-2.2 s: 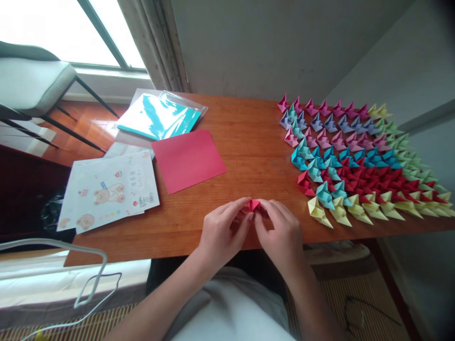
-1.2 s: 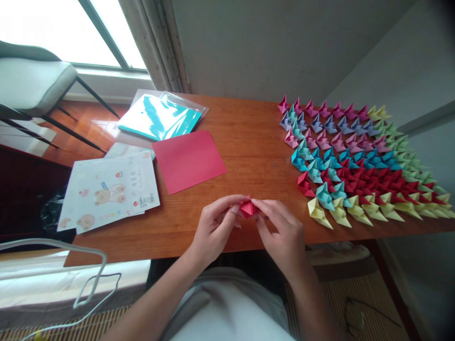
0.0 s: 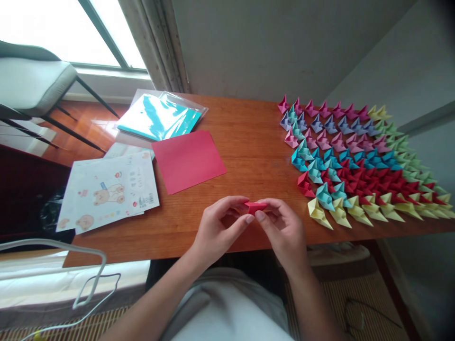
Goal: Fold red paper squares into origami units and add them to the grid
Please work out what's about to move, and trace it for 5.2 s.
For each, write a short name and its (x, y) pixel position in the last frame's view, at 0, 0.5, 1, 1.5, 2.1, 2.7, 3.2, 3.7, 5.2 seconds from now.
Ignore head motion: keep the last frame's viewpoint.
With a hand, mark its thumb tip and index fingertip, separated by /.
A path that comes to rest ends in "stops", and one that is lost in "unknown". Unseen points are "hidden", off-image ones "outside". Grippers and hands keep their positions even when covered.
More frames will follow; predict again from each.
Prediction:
folded red origami paper: (256, 207) (256, 209) (255, 208) (253, 210) (249, 217) (249, 213) (243, 211) (243, 206) (244, 206)
left hand: (252, 218)/(249, 203) (250, 212)/(249, 212) (250, 214)/(249, 214) (250, 216)/(250, 214) (263, 231)/(255, 232) (247, 212)/(249, 214) (237, 210)/(244, 205) (238, 214)/(242, 211) (240, 204)/(241, 202)
right hand: (257, 213)/(258, 205) (254, 213)/(255, 209) (253, 212)/(251, 211) (253, 210)/(252, 211) (251, 207)/(251, 216) (254, 205)/(250, 211) (247, 204)/(247, 209) (246, 220)/(241, 213) (250, 205)/(248, 206)

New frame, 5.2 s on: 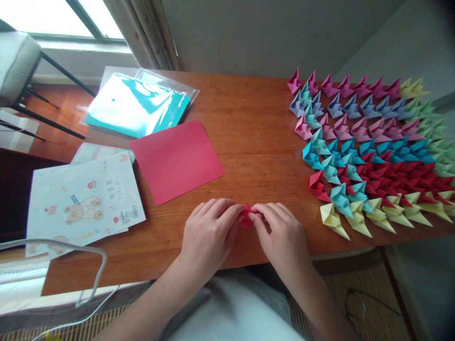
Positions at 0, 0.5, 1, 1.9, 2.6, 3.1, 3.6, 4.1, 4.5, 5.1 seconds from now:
folded red origami paper: (246, 215) (249, 215) (248, 220) (258, 223) (251, 217) (250, 211) (250, 209) (249, 210) (257, 216) (257, 217)
left hand: (241, 215)/(243, 211) (239, 215)/(249, 204) (244, 225)/(245, 216) (253, 230)/(253, 230) (247, 223)/(253, 225) (248, 219)/(253, 216) (251, 218)/(257, 216) (247, 215)/(254, 219) (254, 221)/(253, 242) (258, 226)/(255, 239)
right hand: (253, 214)/(251, 214) (250, 216)/(250, 213) (252, 225)/(252, 217) (268, 224)/(264, 221) (263, 220)/(257, 223) (260, 218)/(251, 218) (260, 218)/(246, 209) (263, 215)/(256, 209) (259, 219)/(251, 218) (261, 223)/(253, 222)

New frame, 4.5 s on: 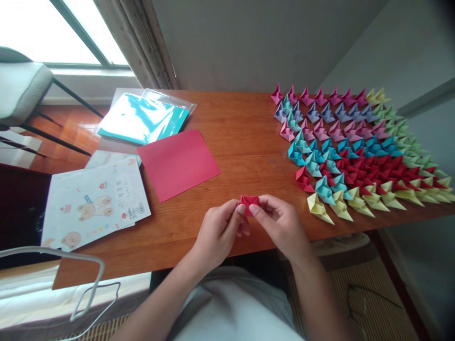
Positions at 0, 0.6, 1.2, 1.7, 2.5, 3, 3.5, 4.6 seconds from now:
folded red origami paper: (249, 204) (249, 205) (253, 207) (252, 207) (251, 212) (248, 214) (245, 209) (244, 207)
left hand: (246, 208)/(247, 228) (250, 211)/(248, 225) (251, 216)/(247, 233) (252, 216)/(248, 233) (254, 217)/(253, 222) (251, 222)/(250, 223) (249, 215)/(248, 217) (246, 212)/(247, 214)
right hand: (250, 206)/(244, 207) (252, 209)/(246, 210) (248, 210)/(247, 209) (247, 209)/(249, 212) (254, 201)/(253, 213) (246, 200)/(248, 207) (249, 198)/(254, 219) (250, 204)/(249, 221)

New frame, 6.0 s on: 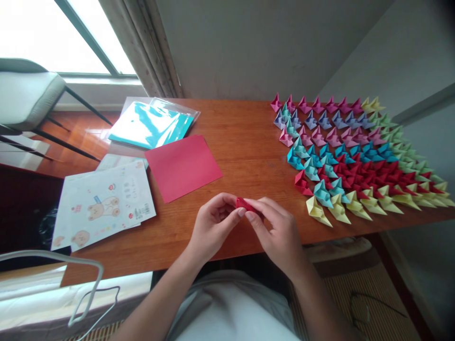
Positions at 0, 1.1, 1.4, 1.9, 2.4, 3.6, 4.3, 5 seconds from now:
folded red origami paper: (245, 207) (245, 215) (246, 216) (247, 216) (247, 210) (237, 205) (242, 204) (244, 205)
left hand: (248, 210)/(243, 206) (247, 209)/(243, 205) (245, 208)/(244, 227) (250, 211)/(247, 218) (247, 216)/(247, 217) (242, 206)/(240, 205) (245, 209)/(243, 206) (246, 209)/(245, 210)
right hand: (249, 213)/(241, 203) (248, 222)/(245, 215) (244, 221)/(252, 223) (252, 209)/(249, 217) (254, 210)/(252, 215) (240, 206)/(243, 205) (248, 209)/(244, 220) (254, 205)/(251, 214)

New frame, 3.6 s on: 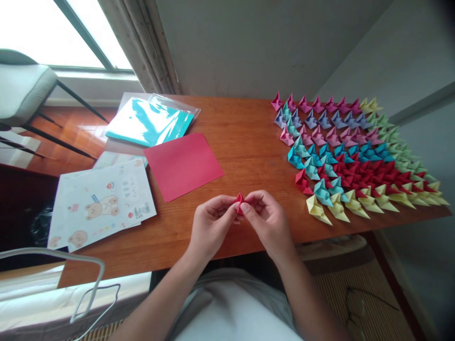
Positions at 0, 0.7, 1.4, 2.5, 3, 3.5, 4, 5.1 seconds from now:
folded red origami paper: (240, 204) (244, 203) (246, 204) (251, 211) (250, 214) (248, 208) (244, 204) (252, 214)
left hand: (245, 205)/(242, 204) (248, 208)/(245, 205) (248, 208)/(247, 209) (252, 214)/(251, 220) (254, 215)/(251, 225) (250, 210)/(247, 217) (247, 208)/(245, 212) (250, 215)/(250, 221)
right hand: (243, 205)/(245, 204) (250, 208)/(246, 219) (256, 204)/(253, 213) (252, 205)/(252, 214) (250, 206)/(252, 217) (252, 206)/(254, 223) (247, 208)/(247, 223) (256, 214)/(252, 216)

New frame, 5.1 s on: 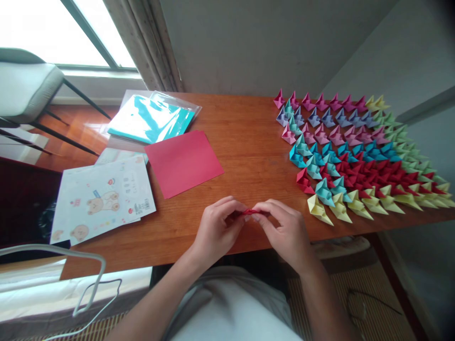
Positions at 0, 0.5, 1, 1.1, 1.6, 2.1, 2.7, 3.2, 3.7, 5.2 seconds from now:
left hand: (248, 213)/(249, 220) (247, 211)/(248, 214) (247, 214)/(244, 214) (247, 213)/(247, 212) (247, 211)/(243, 206) (249, 210)/(248, 203) (248, 207)/(249, 206) (249, 211)/(252, 211) (247, 210)/(250, 211) (242, 207)/(246, 207)
right hand: (254, 213)/(251, 214) (257, 211)/(248, 209) (253, 213)/(251, 211) (255, 211)/(253, 210) (256, 210)/(254, 207) (260, 209)/(255, 207) (260, 210)/(255, 208) (257, 211)/(253, 211) (260, 209)/(255, 209) (276, 208)/(272, 208)

